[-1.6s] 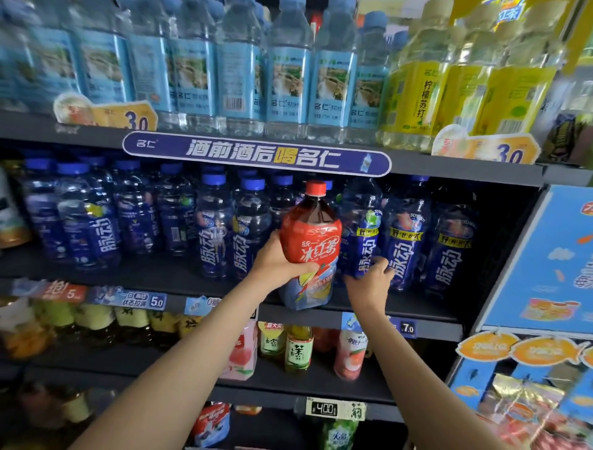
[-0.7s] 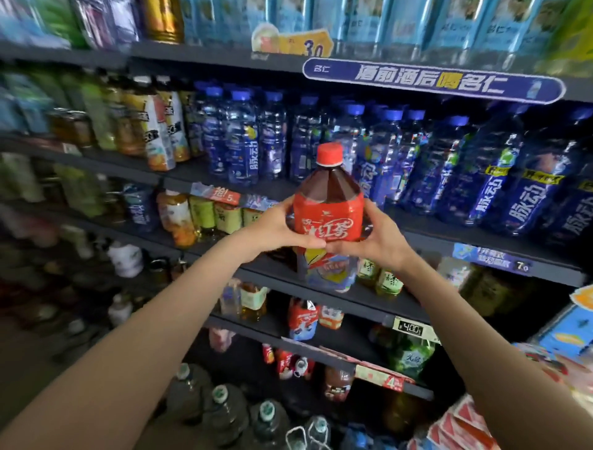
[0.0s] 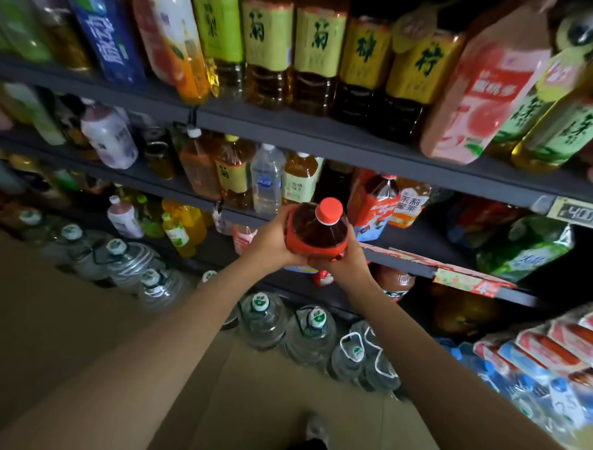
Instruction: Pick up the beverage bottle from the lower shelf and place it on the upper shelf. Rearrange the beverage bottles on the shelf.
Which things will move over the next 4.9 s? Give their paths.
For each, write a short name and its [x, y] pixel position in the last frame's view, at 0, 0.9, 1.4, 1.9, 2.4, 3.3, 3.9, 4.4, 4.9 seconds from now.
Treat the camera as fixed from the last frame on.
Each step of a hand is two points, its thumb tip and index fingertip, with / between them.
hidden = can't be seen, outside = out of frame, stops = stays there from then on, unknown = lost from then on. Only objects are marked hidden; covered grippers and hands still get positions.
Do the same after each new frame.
red iced tea bottle with lemon label: [317, 234] [316, 233] [301, 254] [268, 268] [225, 267] [199, 265] [276, 248] [327, 247] [407, 252]
left hand: [321, 265]/[305, 211] [317, 234]/[312, 210] [308, 247]/[300, 227] [276, 260]/[269, 237] [236, 260]/[226, 228] [207, 239]/[208, 230] [282, 228]/[277, 222] [336, 228]/[330, 221] [418, 246]/[413, 227]
right hand: [307, 265]/[330, 217] [350, 216]/[391, 207] [312, 237]/[320, 225] [271, 269]/[289, 233] [231, 265]/[245, 227] [203, 254]/[221, 229] [276, 241]/[292, 220] [337, 238]/[352, 216] [399, 256]/[431, 229]

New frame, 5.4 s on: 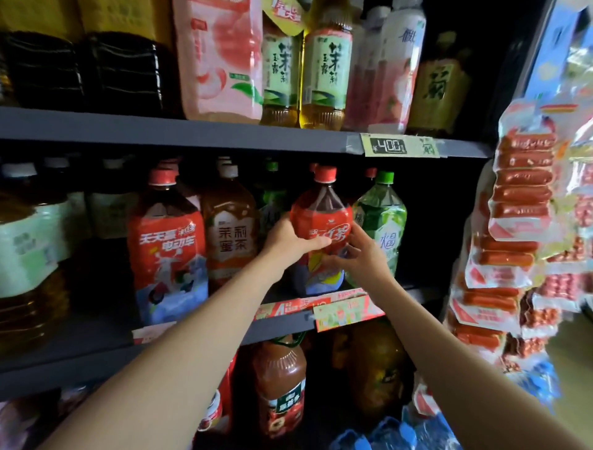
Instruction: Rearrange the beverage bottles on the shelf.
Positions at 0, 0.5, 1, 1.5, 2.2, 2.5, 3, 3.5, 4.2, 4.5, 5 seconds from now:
red iced tea bottle with lemon label: [321, 234] [325, 235] [339, 236] [349, 233] [349, 233] [349, 233] [349, 233] [349, 233] [349, 233] [350, 231] [343, 234]
green bottle with green cap: [378, 223] [376, 229] [420, 221] [422, 229] [288, 228] [286, 228] [279, 219] [275, 230] stops
red iced tea bottle with scooter label: [168, 251] [168, 251] [168, 251] [168, 251] [168, 251] [168, 251] [168, 251] [167, 247] [454, 228] [434, 227] [388, 231]
left hand: [331, 241]/[307, 220] [330, 260]/[302, 245] [344, 256]/[313, 242] [293, 255]/[289, 227] [247, 279]/[258, 237] [252, 280]/[264, 248] [189, 282]/[200, 256] [173, 278]/[146, 242] [441, 271]/[427, 207] [369, 249]/[321, 227] [349, 254]/[314, 230]
right hand: [320, 260]/[331, 224] [351, 257]/[403, 230] [382, 250]/[439, 232] [359, 268]/[420, 242] [261, 252]/[315, 235] [275, 276]/[275, 252] [261, 264]/[270, 242] [159, 297]/[191, 238] [398, 270]/[468, 238] [403, 252]/[455, 229] [368, 251]/[405, 224]

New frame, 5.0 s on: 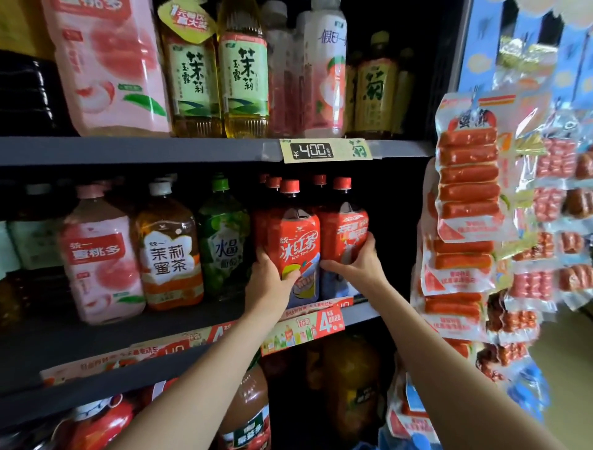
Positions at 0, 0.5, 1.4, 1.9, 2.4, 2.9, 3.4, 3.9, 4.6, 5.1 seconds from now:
red iced tea bottle with lemon label: [293, 246] [275, 254] stops
red iced tea bottle with scooter label: [343, 239] [335, 250] stops
left hand: [296, 267]/[261, 244] [228, 283]/[219, 243] outside outside outside outside outside unknown
right hand: [320, 261]/[360, 231] [291, 279]/[298, 240] [92, 401]/[74, 403] outside outside outside outside unknown

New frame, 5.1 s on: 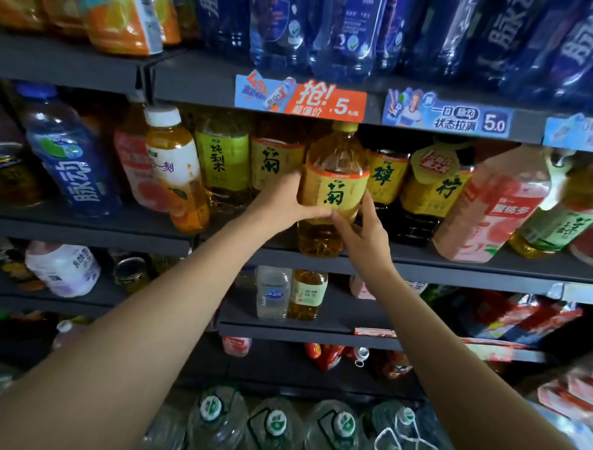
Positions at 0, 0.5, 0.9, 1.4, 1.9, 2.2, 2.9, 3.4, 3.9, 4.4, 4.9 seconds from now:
clear bottle with blue label: [273, 291] [273, 291] [275, 281] [242, 285] stops
white-capped green tea bottle with pale label: [309, 293] [309, 293] [309, 293] [309, 293] [309, 293] [309, 293] [302, 317] [315, 312] [313, 280] [311, 286] [311, 286]
left hand: [333, 209]/[316, 174] [233, 281]/[241, 279] [263, 302]/[251, 265] [231, 299]/[221, 269] [229, 291]/[220, 262] [231, 306]/[221, 273] [281, 355]/[267, 311] [280, 361]/[282, 313] [246, 334]/[247, 295] [157, 328]/[132, 303] [61, 328]/[61, 288]
right hand: [331, 210]/[354, 181] [326, 292]/[332, 282] [265, 307]/[290, 272] [233, 310]/[258, 280] [227, 304]/[251, 273] [240, 307]/[256, 274] [280, 326]/[313, 323] [294, 320]/[327, 314] [292, 283]/[327, 279] [164, 308]/[189, 296] [110, 300]/[128, 267]

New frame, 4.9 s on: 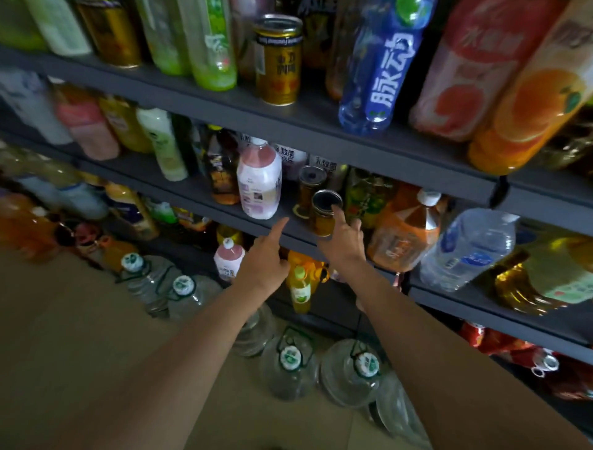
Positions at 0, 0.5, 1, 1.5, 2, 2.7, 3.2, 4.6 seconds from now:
left hand: [284, 254]/[284, 211] [311, 248]/[296, 201] unknown
right hand: [319, 235]/[336, 202] [306, 221]/[322, 204] unknown

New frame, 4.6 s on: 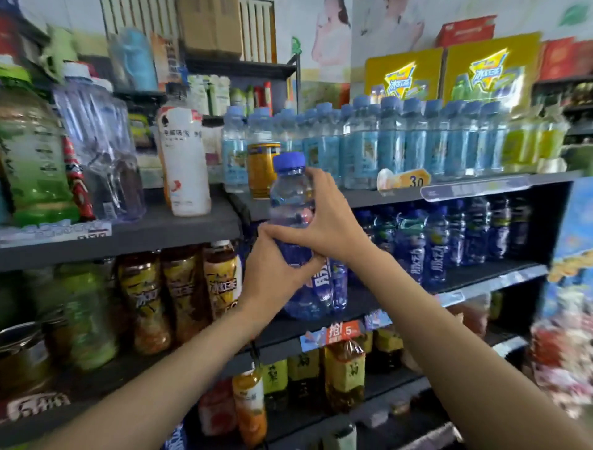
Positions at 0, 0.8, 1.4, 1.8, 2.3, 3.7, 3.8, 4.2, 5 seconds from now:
blue Mizone bottle: [300, 237] [381, 254] [397, 223] hidden hidden hidden hidden hidden hidden
gold drink can: [264, 170] [264, 170] [264, 170] [261, 168] [168, 133] outside outside outside outside
left hand: [323, 251]/[293, 223] [383, 269]/[363, 257] [381, 245]/[378, 247] [238, 179]/[224, 157] [190, 187]/[140, 132] outside outside outside outside
right hand: [265, 226]/[293, 174] [373, 253]/[386, 221] [389, 232]/[387, 231] [250, 165]/[277, 129] [125, 134]/[186, 77] outside outside outside outside

